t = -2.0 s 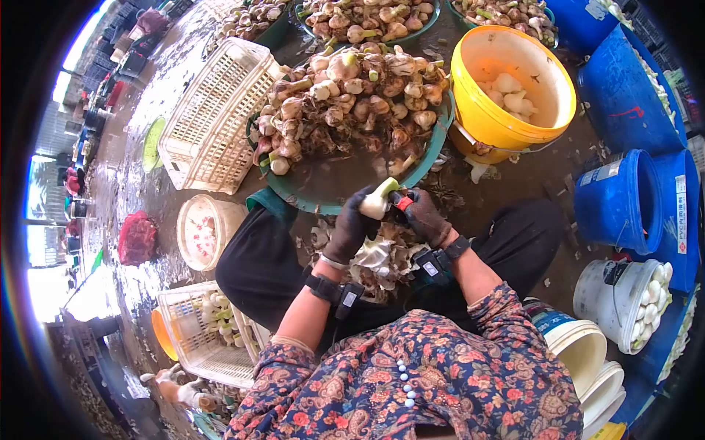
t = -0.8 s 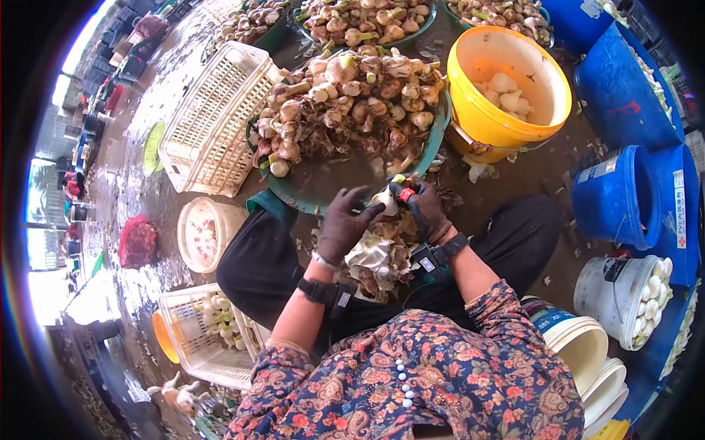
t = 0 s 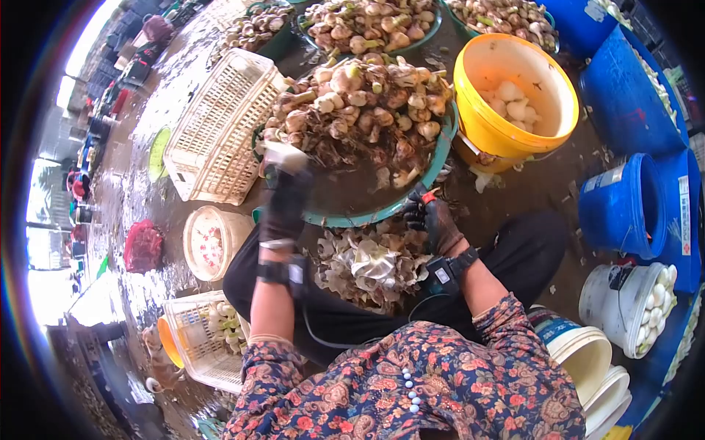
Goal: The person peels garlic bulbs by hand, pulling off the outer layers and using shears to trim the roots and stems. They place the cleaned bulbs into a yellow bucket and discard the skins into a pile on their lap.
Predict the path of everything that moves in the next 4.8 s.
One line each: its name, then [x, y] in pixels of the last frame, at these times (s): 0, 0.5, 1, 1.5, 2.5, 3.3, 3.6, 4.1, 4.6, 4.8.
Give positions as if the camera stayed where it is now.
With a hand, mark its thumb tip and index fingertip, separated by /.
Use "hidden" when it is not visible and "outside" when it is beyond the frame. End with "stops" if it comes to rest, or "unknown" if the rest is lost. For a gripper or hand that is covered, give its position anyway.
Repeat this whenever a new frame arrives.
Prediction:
small cutter with red band: [426, 197] [436, 193] [410, 209] [416, 206] [422, 196] [426, 198] [423, 201] hidden hidden hidden
round garlic bulb: hidden [406, 173] [391, 205] [398, 218] [403, 209] [400, 206] [409, 218] stops
left hand: [283, 169]/[298, 157] [416, 179]/[405, 164] [397, 214]/[387, 188] [399, 230]/[378, 194] [366, 240]/[368, 236] [397, 212]/[395, 205] [401, 231]/[394, 215] [401, 229]/[398, 214] [397, 247]/[385, 244] [405, 229]/[396, 213]
right hand: [421, 183]/[414, 200] [431, 181]/[423, 194] [403, 199]/[408, 212] [393, 234]/[396, 206] [408, 194]/[401, 193] [419, 187]/[399, 191] [395, 229]/[397, 207] [394, 239]/[397, 220] [419, 197]/[403, 201] [397, 234]/[398, 214]

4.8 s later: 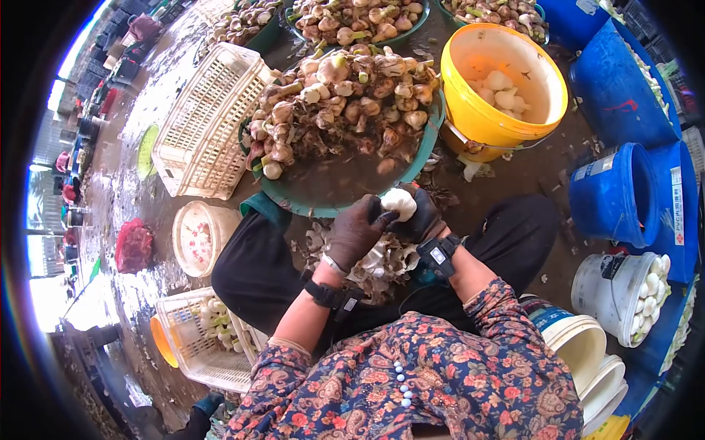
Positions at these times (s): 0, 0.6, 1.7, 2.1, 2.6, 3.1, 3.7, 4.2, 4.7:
small cutter with red band: hidden hidden [395, 200] [403, 192] [388, 205] [394, 200] [386, 229] [386, 218] [407, 195]
pinkish garlic bulb: [386, 166] [386, 166] [372, 202] [380, 198] [381, 221] [377, 207] [364, 213] [357, 212] [376, 191]
left hand: [392, 217]/[382, 201] [376, 243]/[363, 238] [380, 217]/[373, 189] [389, 219]/[370, 189] [369, 218]/[367, 209] [360, 208]/[359, 200] [351, 204]/[358, 203] [344, 203]/[355, 196] [357, 208]/[355, 201]
right hand: [384, 222]/[385, 202] [407, 180]/[384, 184] [384, 189]/[386, 199] [381, 203]/[373, 197] [374, 216]/[369, 215] [381, 195]/[375, 208] [368, 232]/[362, 201] [370, 218]/[364, 214] [389, 197]/[381, 187]

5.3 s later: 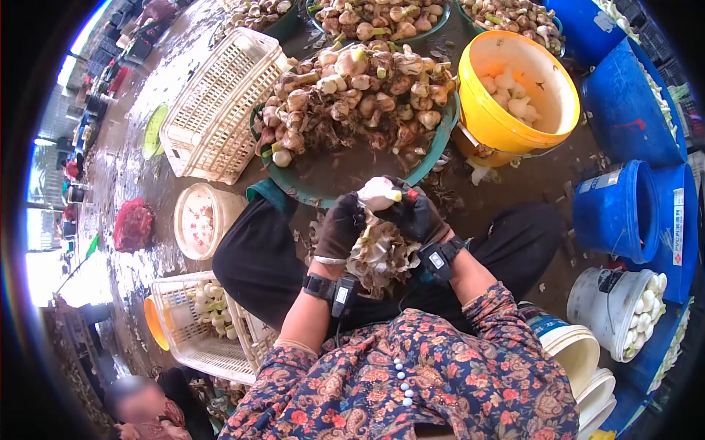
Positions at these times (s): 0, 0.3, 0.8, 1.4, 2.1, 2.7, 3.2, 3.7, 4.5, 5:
small cutter with red band: [411, 195] [403, 196] [401, 198] [406, 196] [405, 201] [404, 204] [404, 204] [406, 192] [394, 213] [409, 195]
pinkish garlic bulb: [378, 194] [368, 196] [373, 194] [381, 188] [374, 198] [374, 200] [361, 206] hidden hidden hidden
left hand: [366, 208]/[365, 203] [358, 208]/[357, 195] [366, 216]/[354, 203] [379, 198]/[370, 192] [352, 185]/[345, 187] [358, 197]/[357, 196] [371, 216]/[368, 193] [303, 108]/[285, 113] [383, 238]/[373, 214] [387, 219]/[370, 190]
right hand: [391, 199]/[381, 182] [392, 189]/[387, 187] [389, 193]/[383, 202] [399, 191]/[388, 196] [397, 197]/[387, 204] [394, 201]/[391, 210] [388, 194]/[380, 209] [394, 178]/[382, 196] [385, 209]/[384, 216] [382, 221]/[384, 198]

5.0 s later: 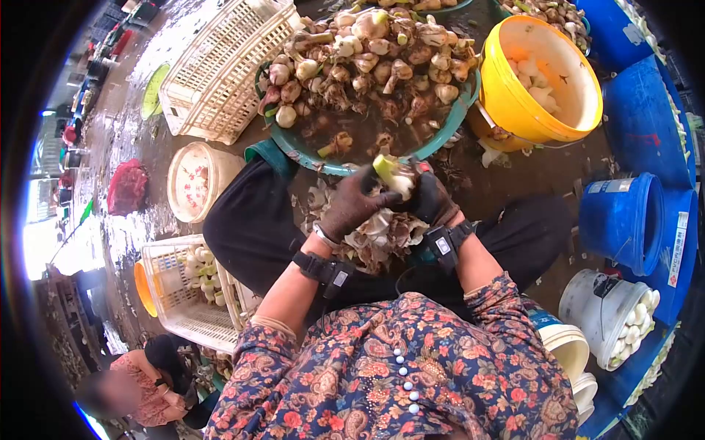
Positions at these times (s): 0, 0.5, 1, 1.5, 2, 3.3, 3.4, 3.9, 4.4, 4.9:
small cutter with red band: [422, 168] [421, 176] [434, 160] [411, 170] [409, 173] [416, 171] [428, 161] [522, 137] [409, 160] [422, 169]
garlic bulb with long green stem: [397, 178] [388, 184] [409, 165] [389, 172] [386, 182] [399, 174] [403, 166] [530, 56] hidden hidden
garlic bulb with thick stem: [340, 143] [340, 143] [340, 143] [340, 143] [340, 143] [340, 143] [340, 143] [371, 140] [401, 139] [405, 166]
left hand: [397, 191]/[381, 159] [372, 188]/[373, 173] [371, 215]/[374, 211] [400, 188]/[381, 155] [364, 165]/[390, 170] [389, 194]/[386, 186] [379, 226]/[376, 218] [375, 145]/[367, 146] [397, 179]/[388, 151] [389, 190]/[388, 164]
right hand: [391, 193]/[394, 168] [401, 173]/[389, 163] [419, 152]/[413, 156] [401, 158]/[397, 167] [399, 164]/[392, 166] [409, 162]/[406, 150] [418, 153]/[415, 146] [511, 121]/[471, 106] [405, 150]/[412, 158] [411, 161]/[401, 172]

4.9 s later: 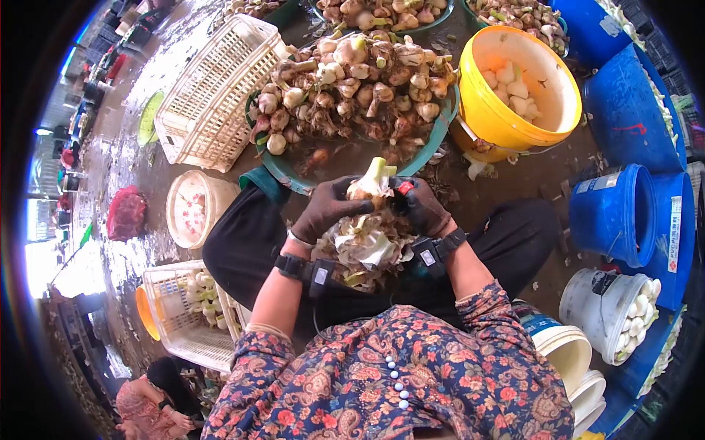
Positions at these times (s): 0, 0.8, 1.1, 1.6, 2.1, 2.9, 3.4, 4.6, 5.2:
small cutter with red band: [404, 187] [383, 217] [405, 181] [394, 189] [393, 193] [422, 170] [401, 184] [407, 176] [398, 186]
garlic bulb with thick stem: [371, 188] [366, 196] [383, 183] [369, 193] [369, 207] [397, 179] [384, 194] hidden hidden
small brown garlic bulb: [319, 157] [319, 157] [319, 157] [319, 157] [319, 157] [319, 157] [319, 157] [383, 169] [374, 185]
left hand: [373, 210]/[371, 185] [357, 206]/[356, 186] [359, 211]/[363, 205] [383, 207]/[368, 177] [371, 216]/[373, 203] [359, 269]/[363, 257] [381, 217]/[373, 211] [385, 181]/[383, 166] [367, 188]/[373, 181]
right hand: [394, 181]/[385, 192] [368, 213]/[364, 184] [392, 176]/[390, 172] [382, 182]/[386, 192] [383, 189]/[377, 180] [412, 161]/[407, 163] [389, 176]/[391, 175] [400, 162]/[390, 178] [393, 177]/[382, 190]

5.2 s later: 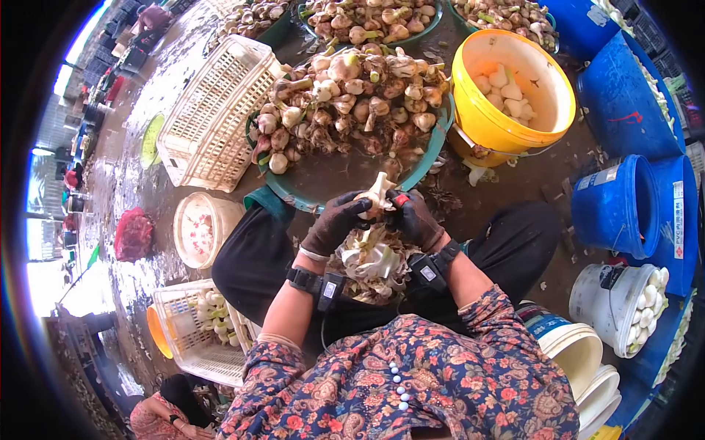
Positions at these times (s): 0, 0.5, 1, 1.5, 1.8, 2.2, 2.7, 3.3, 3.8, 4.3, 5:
small cutter with red band: [399, 199] [389, 213] [389, 208] [410, 189] [422, 183] [397, 197] [428, 179] [402, 187] [404, 194] [400, 197] [388, 221]
small brown garlic bulb: [374, 200] [374, 208] [368, 202] [381, 195] [401, 189] [367, 212] hidden hidden hidden hidden hidden
garlic bulb with pale stem: hidden hidden hidden hidden hidden hidden hidden [387, 190] [381, 194] [380, 199] [366, 201]
left hand: [368, 204]/[374, 196] [372, 207]/[372, 202] [353, 197]/[360, 193] [371, 214]/[370, 207] [384, 269]/[384, 262] [372, 211]/[371, 204] [390, 167]/[384, 162] [396, 198]/[390, 188] [382, 199]/[384, 194] [383, 209]/[378, 194] [359, 213]/[364, 190]
right hand: [393, 191]/[383, 204] [378, 206]/[375, 203] [384, 203]/[378, 189] [397, 180]/[390, 188] [410, 176]/[403, 184] [391, 185]/[381, 199] [424, 165]/[410, 176] [392, 179]/[397, 188] [397, 182]/[385, 195] [390, 186]/[381, 203] [378, 213]/[370, 186]

